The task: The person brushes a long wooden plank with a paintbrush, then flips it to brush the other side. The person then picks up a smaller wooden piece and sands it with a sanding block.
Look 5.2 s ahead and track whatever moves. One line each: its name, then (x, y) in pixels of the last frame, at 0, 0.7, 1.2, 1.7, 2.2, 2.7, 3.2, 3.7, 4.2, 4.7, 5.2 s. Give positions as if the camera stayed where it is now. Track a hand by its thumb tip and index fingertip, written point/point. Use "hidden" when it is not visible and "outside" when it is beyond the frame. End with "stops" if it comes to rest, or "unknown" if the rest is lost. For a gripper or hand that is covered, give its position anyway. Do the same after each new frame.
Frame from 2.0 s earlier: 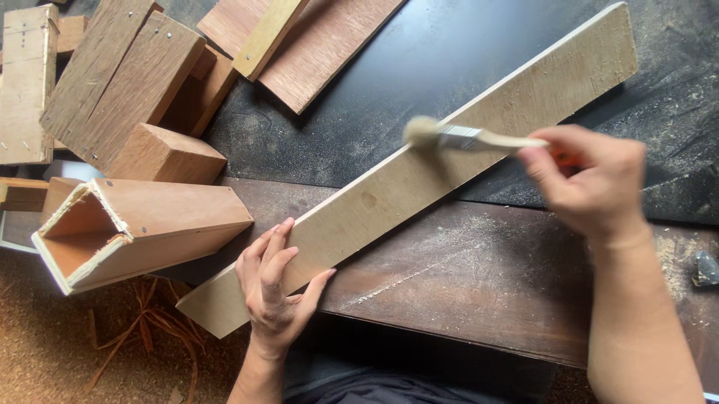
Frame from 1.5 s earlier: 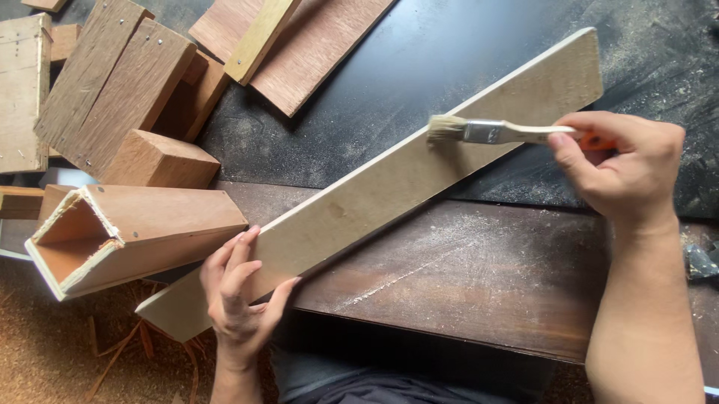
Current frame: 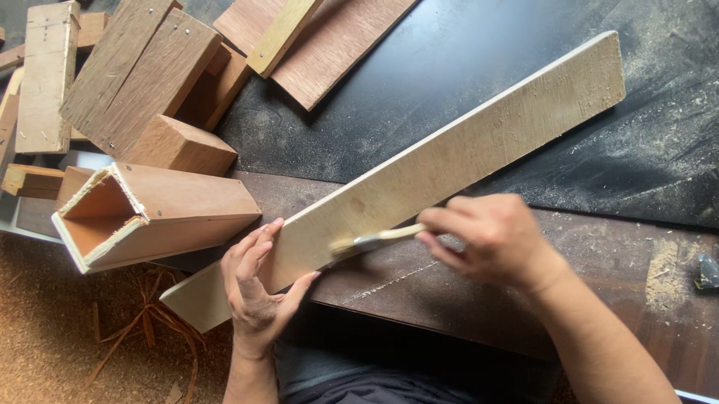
long pale plywood plank: (399, 186) (411, 183) (402, 186) (359, 203) (352, 208) (352, 215) (360, 214) (362, 214) (364, 213) (306, 238) (306, 240)
paintbrush with orange-tipped handle: (393, 235) (456, 170) (464, 162) (437, 190) (450, 192) (439, 217) (417, 229) (478, 180) (596, 120) (561, 146) (568, 151)
left hand: (316, 271)/(268, 243) (328, 272)/(279, 237) (321, 275)/(270, 236) (277, 283)/(224, 241) (273, 296)/(234, 247) (342, 254)/(319, 195) (355, 256)/(322, 234) (353, 255)/(320, 243) (351, 257)/(311, 247) (303, 272)/(251, 261) (304, 274)/(254, 262)
right hand: (428, 232)/(433, 228) (480, 168)/(482, 165) (498, 163)/(499, 161) (470, 190)/(472, 183) (492, 189)/(491, 184) (472, 212)/(474, 204) (457, 220)/(457, 212) (520, 174)/(517, 168) (642, 126)/(633, 124) (603, 140)/(603, 140) (615, 143)/(619, 139)

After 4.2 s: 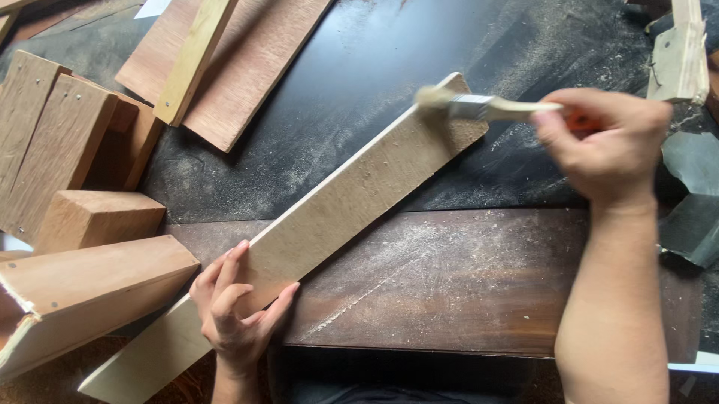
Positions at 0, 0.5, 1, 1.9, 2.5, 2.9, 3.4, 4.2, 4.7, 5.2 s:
long pale plywood plank: (301, 237) (252, 271) (252, 273) (249, 269) (247, 269) (249, 267) (248, 266) (246, 258) stops
paintbrush with orange-tipped handle: (503, 109) (474, 140) (486, 142) (491, 151) (467, 154) (348, 244) (385, 206) (464, 139) (441, 143) (453, 137)
left hand: (298, 283)/(246, 285) (256, 306)/(191, 308) (257, 307)/(195, 308) (254, 305)/(192, 309) (252, 305)/(189, 310) (253, 303)/(192, 311) (256, 303)/(196, 310) (251, 297)/(190, 304) stops
right hand: (544, 109)/(538, 108) (510, 129)/(512, 128) (524, 129)/(528, 124) (532, 134)/(539, 130) (500, 144)/(504, 144) (379, 223)/(384, 225) (414, 196)/(417, 192) (493, 136)/(498, 133) (471, 139)/(474, 138) (480, 140)/(486, 136)

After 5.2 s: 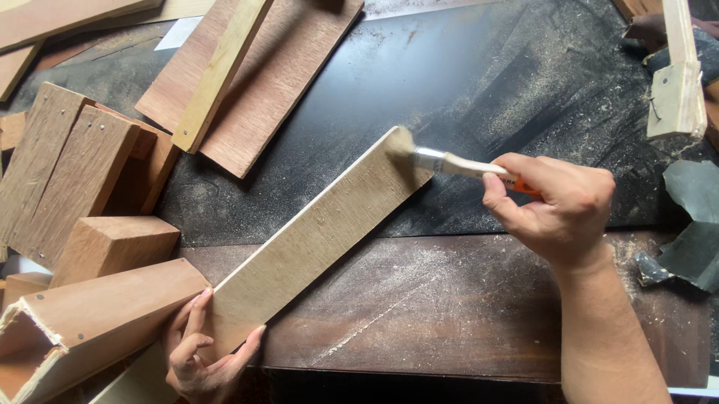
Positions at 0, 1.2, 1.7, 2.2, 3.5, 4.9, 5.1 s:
long pale plywood plank: (255, 284) (260, 288) (261, 287) (260, 285) (261, 289) (314, 257) (313, 258)
paintbrush with orange-tipped handle: (461, 166) (490, 159) (501, 152) (500, 174) (377, 247) (373, 243) (463, 170)
left hand: (264, 327)/(205, 331) (266, 326)/(211, 335) (268, 325)/(212, 333) (267, 322)/(213, 331) (267, 324)/(212, 336) (317, 294)/(267, 301) (321, 295)/(268, 299)
right hand: (487, 169)/(492, 165) (523, 151)/(528, 147) (529, 145)/(537, 141) (532, 166)/(538, 156) (407, 240)/(410, 238) (400, 235)/(405, 233) (490, 162)/(496, 158)

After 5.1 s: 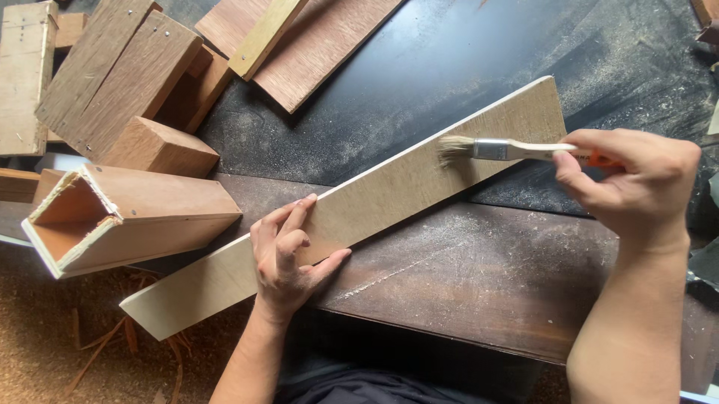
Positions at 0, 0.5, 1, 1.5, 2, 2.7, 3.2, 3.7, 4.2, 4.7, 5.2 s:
long pale plywood plank: (353, 209) (353, 210) (351, 210) (353, 210) (345, 209) (344, 205) (345, 203) (337, 201) (342, 201) (367, 200) (400, 179)
paintbrush with orange-tipped handle: (522, 149) (498, 159) (434, 189) (455, 196) (539, 138) (625, 111) (571, 144) (486, 156) (429, 181) (387, 211) (414, 212)
left hand: (350, 247)/(305, 237) (350, 250)/(305, 241) (351, 247)/(304, 241) (350, 251)/(306, 242) (347, 249)/(303, 239) (345, 245)/(303, 234) (349, 237)/(308, 222) (344, 238)/(304, 219) (341, 251)/(297, 190) (144, 293)/(158, 280) (169, 299)/(186, 290)
right hand: (555, 145)/(560, 142) (532, 154)/(531, 150) (460, 184)/(460, 182) (495, 185)/(494, 182) (582, 136)/(578, 135) (670, 110)/(678, 111) (614, 139)/(621, 134) (518, 150)/(519, 148) (459, 177)/(461, 169) (422, 203)/(424, 198) (447, 203)/(446, 201)

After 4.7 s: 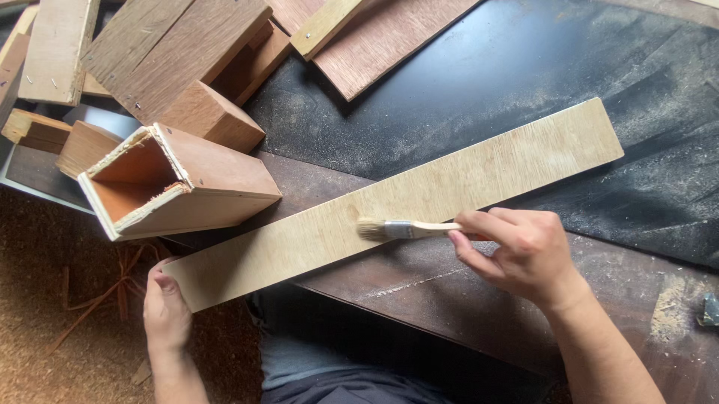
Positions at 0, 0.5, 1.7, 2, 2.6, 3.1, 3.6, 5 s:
long pale plywood plank: (391, 206) (434, 193) (530, 182) (501, 182) (484, 197) (512, 186) (517, 206) (520, 210)
paintbrush with orange-tipped handle: (425, 228) (451, 233) (392, 286) (454, 224) (324, 301) (408, 295) (499, 276) (517, 285)
left hand: (157, 269)/(168, 256) (186, 282)/(201, 272) (302, 272)/(290, 250) (270, 296)/(283, 252) (238, 319)/(281, 254) (246, 285)/(263, 261) (243, 271)/(260, 255) (244, 263)/(263, 242)
right hand: (463, 226)/(464, 221) (488, 230)/(487, 227) (431, 292)/(434, 277) (475, 228)/(482, 220) (357, 309)/(363, 299) (430, 315)/(433, 310) (518, 299)/(527, 293) (529, 308)/(529, 307)

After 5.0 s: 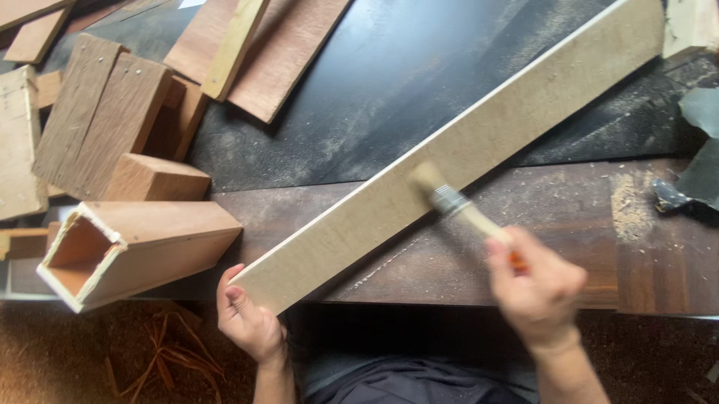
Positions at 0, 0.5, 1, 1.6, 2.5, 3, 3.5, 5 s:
long pale plywood plank: (463, 150) (452, 158) (443, 158) (434, 167) (437, 160) (422, 184) (406, 190) (438, 187)
paintbrush with orange-tipped handle: (472, 217) (403, 237) (362, 291) (295, 331) (388, 245) (509, 189) (500, 205) (507, 201)
left hand: (227, 290)/(243, 267) (214, 320)/(241, 269) (213, 318)/(237, 269) (195, 333)/(237, 266) (235, 307)/(217, 274) (221, 303)/(206, 287) (213, 301)/(198, 286) (432, 227)/(411, 161)
right hand: (489, 233)/(490, 232) (426, 254)/(433, 249) (384, 309)/(390, 297) (323, 340)/(328, 327) (406, 266)/(413, 261) (520, 209)/(524, 208) (526, 229)/(533, 220) (531, 215)/(535, 208)

